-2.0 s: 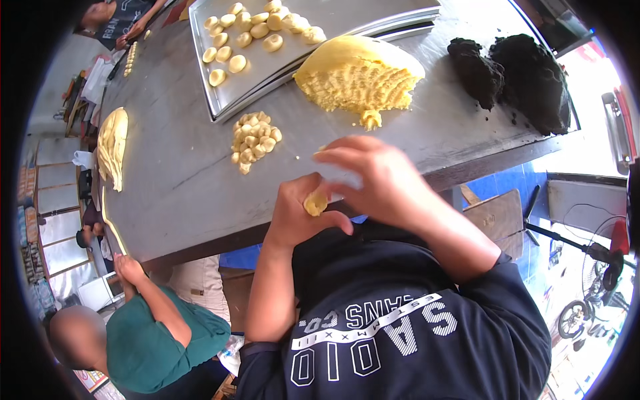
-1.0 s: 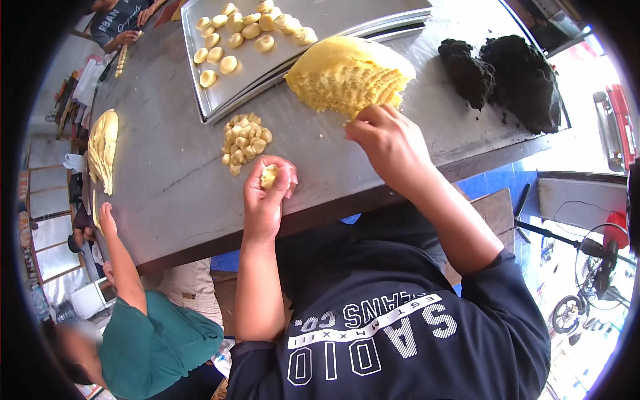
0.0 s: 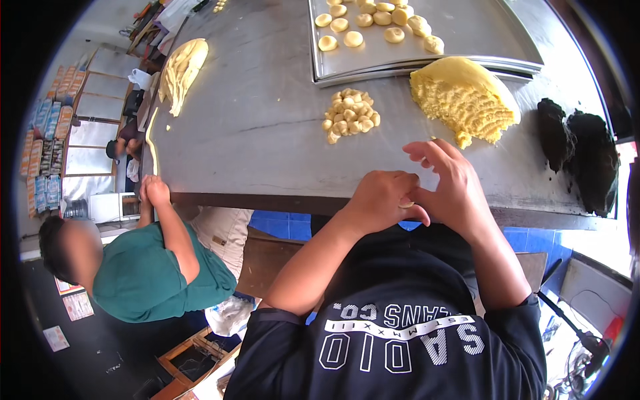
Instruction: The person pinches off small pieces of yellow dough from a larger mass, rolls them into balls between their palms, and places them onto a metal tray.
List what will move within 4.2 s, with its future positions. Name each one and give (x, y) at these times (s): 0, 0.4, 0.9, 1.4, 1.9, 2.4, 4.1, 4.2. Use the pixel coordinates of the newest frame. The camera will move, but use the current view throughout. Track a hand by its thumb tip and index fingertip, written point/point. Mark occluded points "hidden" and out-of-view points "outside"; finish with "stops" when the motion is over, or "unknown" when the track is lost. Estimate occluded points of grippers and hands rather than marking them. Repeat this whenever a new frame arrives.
pale dough piece: (406, 204) (393, 196) (374, 184) (381, 174) (391, 178) (383, 183) (387, 186) (387, 186)
left hand: (426, 226)/(406, 202) (421, 180)/(408, 191) (401, 204)/(384, 197) (397, 170)/(394, 174) (389, 175)/(400, 142) (380, 184)/(384, 156) (389, 158)/(388, 157) (390, 158)/(388, 156)
right hand: (409, 198)/(409, 151) (472, 161)/(465, 156) (526, 149)/(519, 133) (474, 170)/(470, 156) (462, 150)/(463, 145) (439, 156)/(438, 153) (456, 166)/(453, 158) (456, 166)/(453, 158)

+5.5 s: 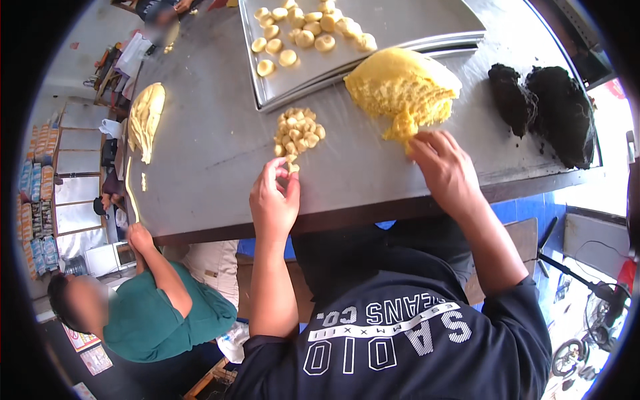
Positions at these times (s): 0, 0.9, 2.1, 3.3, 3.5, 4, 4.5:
pale dough piece: (292, 167) (299, 168) hidden (341, 171) (343, 163) (340, 192) (350, 209)
small lump of yellow filling: hidden hidden (404, 153) (365, 176) (351, 167) (343, 193) (340, 187)
left hand: (293, 174)/(283, 166) (306, 174)/(300, 164) (378, 131)/(361, 140) (326, 167)/(323, 153) (327, 168)/(325, 150) (370, 205)/(351, 185) (382, 227)/(353, 197)
right hand: (413, 161)/(413, 151) (413, 170)/(408, 160) (414, 157)/(414, 153) (375, 187)/(368, 174) (364, 184)/(357, 173) (359, 213)/(345, 198) (355, 197)/(339, 174)

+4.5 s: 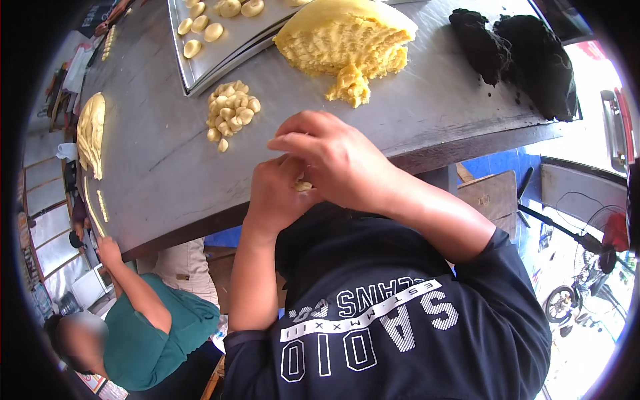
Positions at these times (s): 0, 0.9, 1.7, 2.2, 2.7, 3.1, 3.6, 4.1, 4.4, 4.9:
pale dough piece: (303, 185) (280, 153) (291, 168) (254, 170) (266, 162) (278, 164) (291, 167) stops
small lump of yellow filling: (288, 162) (280, 150) (291, 168) hidden hidden hidden hidden hidden hidden hidden
left hand: (344, 200)/(307, 171) (309, 157)/(299, 154) (332, 175)/(304, 173) (277, 164)/(274, 174) (286, 157)/(281, 172) (288, 156)/(288, 135) (291, 167)/(286, 135) (286, 174)/(282, 145) (290, 162)/(280, 158) (287, 154)/(277, 154)
right hand: (307, 171)/(282, 147) (348, 124)/(348, 117) (334, 115)/(330, 99) (361, 115)/(347, 100) (334, 102)/(335, 103) (381, 92)/(371, 85) (360, 122)/(348, 103) (362, 117)/(348, 102) (365, 111)/(353, 103) (362, 124)/(351, 110)

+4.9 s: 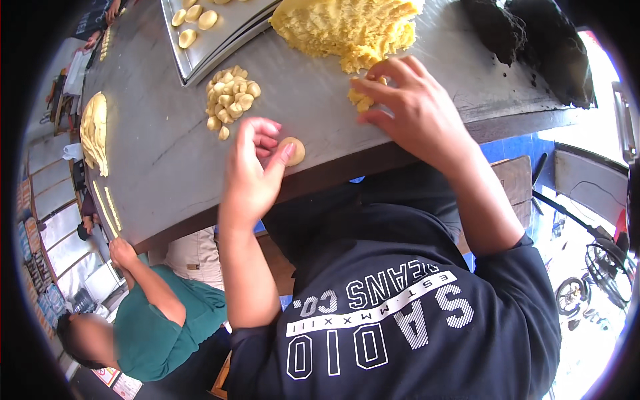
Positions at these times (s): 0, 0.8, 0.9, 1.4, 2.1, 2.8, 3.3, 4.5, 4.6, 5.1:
pale dough piece: (224, 133) (220, 136) (239, 142) (274, 147) (279, 145) (285, 144) (293, 145) (297, 145) (298, 145) (303, 152)
small lump of yellow filling: hidden hidden hidden (369, 77) (360, 100) (351, 124) (300, 146) (295, 142) (297, 144) (302, 151)
left hand: (291, 140)/(280, 139) (234, 134)/(219, 138) (250, 144)/(237, 141) (289, 159)/(274, 139) (286, 83)/(290, 96) (269, 141)/(265, 132) (313, 144)/(303, 133) (285, 133)/(307, 131) (285, 133)/(302, 134) (343, 170)/(320, 147)
right hand: (370, 105)/(357, 90) (370, 102)/(371, 89) (368, 105)/(370, 93) (380, 100)/(376, 89) (363, 100)/(366, 93) (362, 139)/(352, 117) (320, 155)/(309, 143) (368, 105)/(369, 99) (363, 104)/(364, 99) (346, 128)/(340, 121)

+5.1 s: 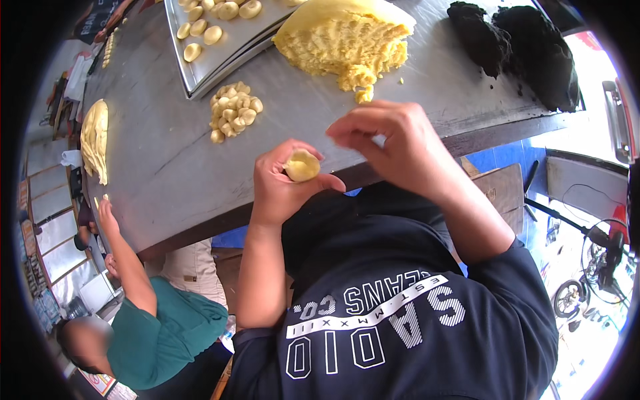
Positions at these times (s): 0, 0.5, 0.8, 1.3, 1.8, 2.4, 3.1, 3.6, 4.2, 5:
pale dough piece: (302, 165) (316, 185) (315, 182) hidden hidden (299, 155) (298, 165) stops
left hand: (340, 182)/(318, 160) (349, 190)/(322, 175) (350, 189)/(326, 175) (276, 160)/(278, 169) (276, 155)/(293, 178) (300, 154)/(295, 119) (302, 165)/(297, 137) (296, 172)/(294, 162) (298, 168)/(285, 135) (295, 160)/(285, 159)
right hand: (344, 142)/(338, 135) (319, 171)/(305, 143) (321, 173)/(309, 143) (360, 108)/(354, 95) (405, 51)/(392, 36) (382, 102)/(375, 87) (343, 121)/(343, 114) (331, 116)/(317, 103) (365, 121)/(355, 110) (377, 128)/(360, 118)

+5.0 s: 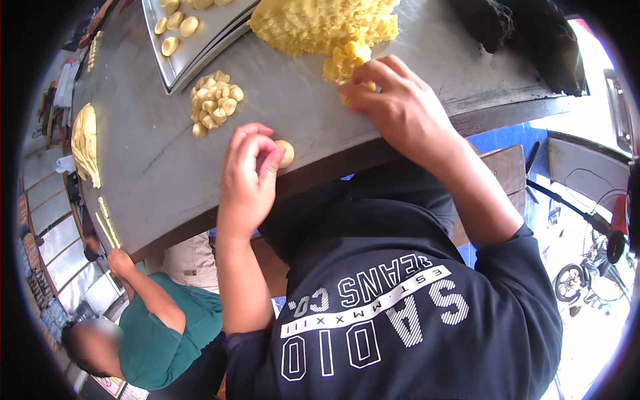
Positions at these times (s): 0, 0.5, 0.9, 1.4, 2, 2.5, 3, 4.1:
pale dough piece: (199, 130) (199, 130) (199, 132) (215, 152) (261, 147) (262, 148) (263, 150) (291, 161)
small lump of yellow filling: hidden hidden hidden hidden hidden (356, 81) (362, 105) (292, 162)
left hand: (280, 148)/(269, 148) (269, 151)/(254, 136) (199, 129)/(187, 130) (216, 152)/(215, 140) (280, 142)/(259, 143) (309, 91)/(293, 110) (248, 149)/(244, 148) (333, 189)/(299, 154)
right hand: (367, 110)/(347, 100) (350, 123)/(340, 111) (292, 160)/(294, 155) (354, 97)/(365, 82) (349, 99)/(351, 89) (356, 98)/(360, 81) (365, 118)/(358, 100) (305, 161)/(288, 131)

